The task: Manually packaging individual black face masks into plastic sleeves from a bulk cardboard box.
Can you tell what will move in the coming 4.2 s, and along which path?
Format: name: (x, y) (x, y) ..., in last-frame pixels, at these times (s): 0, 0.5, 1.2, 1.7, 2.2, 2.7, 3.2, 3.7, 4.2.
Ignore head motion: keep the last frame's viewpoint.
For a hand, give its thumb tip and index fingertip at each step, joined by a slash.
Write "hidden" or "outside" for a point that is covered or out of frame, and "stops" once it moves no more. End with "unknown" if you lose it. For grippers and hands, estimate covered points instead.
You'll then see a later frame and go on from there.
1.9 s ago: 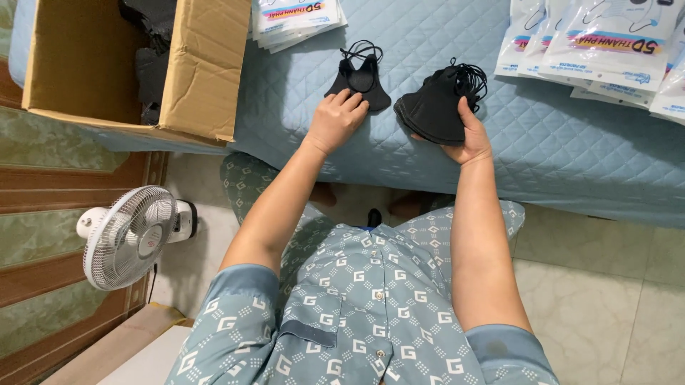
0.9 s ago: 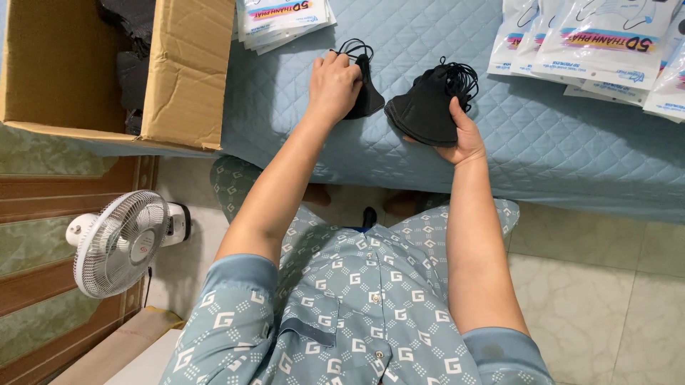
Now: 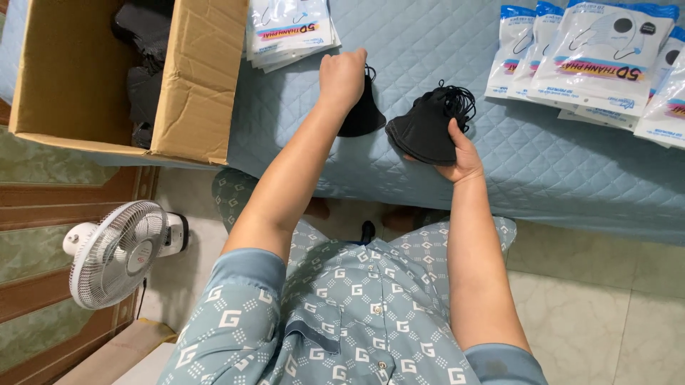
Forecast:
black face mask: hidden hidden (443, 145) (375, 128) (375, 129) (375, 129) (375, 129) (375, 129) hidden
black face mask: hidden hidden hidden hidden hidden hidden (430, 118) (402, 93) (354, 103)
left hand: (353, 66)/(355, 66) (381, 92)/(386, 80) (400, 123)/(398, 115) (330, 113)/(332, 101) (348, 123)/(328, 84) (408, 135)/(398, 104) (404, 131)/(406, 123) (369, 98)/(366, 94) (329, 109)/(326, 102)

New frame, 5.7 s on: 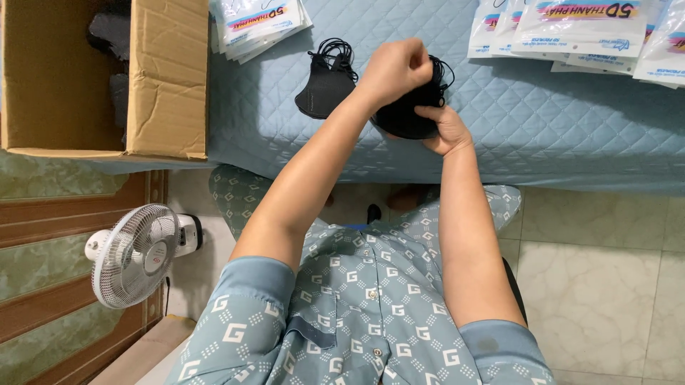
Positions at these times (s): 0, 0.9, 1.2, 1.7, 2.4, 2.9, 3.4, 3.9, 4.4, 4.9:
black face mask: hidden (393, 96) (380, 110) (309, 99) (309, 101) (309, 101) (309, 101) (309, 101) (309, 101) hidden
black face mask: hidden hidden hidden hidden hidden hidden hidden (394, 105) (339, 70) (325, 92)
left hand: (425, 67)/(420, 69) (389, 109)/(384, 101) (378, 110)/(378, 101) (308, 98)/(309, 89) (335, 121)/(311, 76) (331, 120)/(313, 82) (378, 119)/(369, 103) (389, 117)/(384, 107) (326, 80)/(325, 67) (312, 101)/(310, 86)
right hand: (418, 111)/(414, 99) (449, 79)/(408, 84) (453, 80)/(407, 84) (453, 83)/(408, 82) (452, 84)/(408, 81) (454, 82)/(409, 81) (455, 80)/(409, 87) (452, 80)/(409, 84) stops

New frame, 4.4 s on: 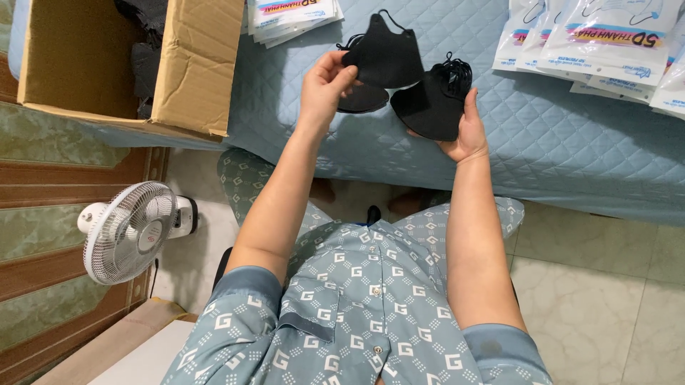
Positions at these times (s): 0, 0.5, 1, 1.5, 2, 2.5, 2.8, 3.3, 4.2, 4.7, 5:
black face mask: (385, 58) (354, 81) (348, 83) (348, 83) (348, 83) (348, 83) (348, 83) (348, 83) hidden hidden hidden
black face mask: hidden hidden hidden hidden hidden hidden hidden (424, 102) (349, 85) stops
left hand: (352, 71)/(353, 57) (331, 92)/(330, 76) (343, 91)/(335, 70) (409, 119)/(397, 89) (407, 117)/(401, 95) (406, 116)/(402, 107) (404, 119)/(390, 114) (397, 111)/(393, 109) (324, 88)/(323, 81) (342, 92)/(339, 80) (400, 113)/(397, 82)
right hand: (476, 88)/(433, 79) (478, 88)/(435, 79) (479, 87)/(435, 79) (480, 83)/(433, 84) (474, 85)/(438, 80) (473, 88)/(441, 80) (477, 86)/(441, 78) (470, 89)/(439, 83) (461, 96)/(439, 91) stops

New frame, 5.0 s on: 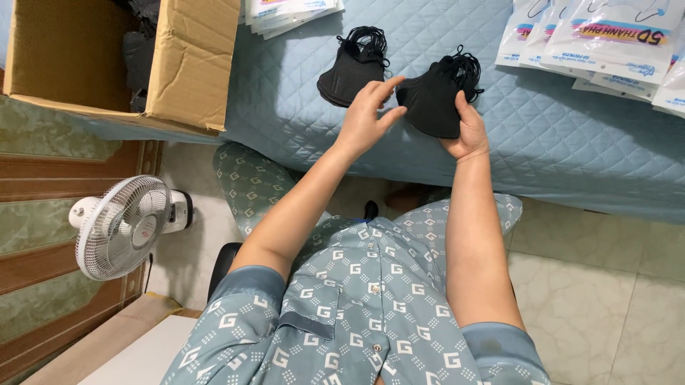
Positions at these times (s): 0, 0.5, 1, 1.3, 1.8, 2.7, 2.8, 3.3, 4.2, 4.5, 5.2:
black face mask: hidden (437, 100) (439, 100) (429, 91) (357, 75) (357, 69) (357, 69) (357, 69) hidden hidden hidden
black face mask: hidden hidden hidden hidden hidden hidden hidden (430, 98) (357, 77) stops
left hand: (403, 108)/(401, 76) (408, 108)/(405, 91) (406, 103)/(404, 100) (393, 90)/(392, 87) (327, 73)/(326, 69) (365, 77)/(360, 64) (396, 94)/(392, 74) (403, 107)/(405, 100) (329, 84)/(331, 69) (331, 78)/(318, 56) (357, 39)/(361, 26)

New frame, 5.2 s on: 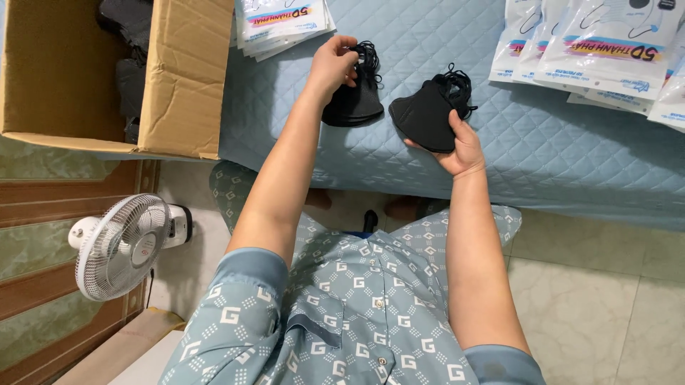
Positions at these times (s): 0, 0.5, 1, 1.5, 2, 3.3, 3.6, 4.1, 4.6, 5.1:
black face mask: hidden hidden hidden hidden hidden hidden (434, 118) (421, 119) (351, 100) (355, 101)
left hand: (352, 57)/(356, 44) (397, 96)/(347, 49) (367, 91)/(349, 48) (414, 124)/(401, 97) (409, 126)/(398, 102) (407, 128)/(401, 105) (410, 131)/(402, 108) (393, 109)/(392, 101) (324, 93)/(324, 85) (360, 100)/(357, 89)
right hand: (454, 111)/(427, 102) (458, 110)/(431, 100) (457, 109)/(430, 100) (451, 107)/(435, 103) (452, 109)/(439, 106) (448, 112)/(436, 110) (448, 112)/(435, 115) (440, 119)/(434, 106) (447, 117)/(435, 108) (448, 114)/(437, 106)

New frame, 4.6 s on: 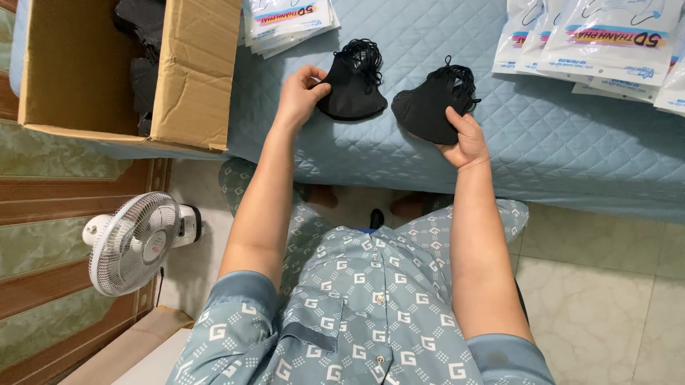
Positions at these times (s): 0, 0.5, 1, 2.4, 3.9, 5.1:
black face mask: hidden hidden (426, 104) (346, 74) (346, 84) hidden
left hand: (326, 89)/(326, 81) (362, 95)/(359, 84) (395, 116)/(390, 97) (321, 87)/(321, 76) (404, 112)/(392, 84) (323, 94)/(317, 79)

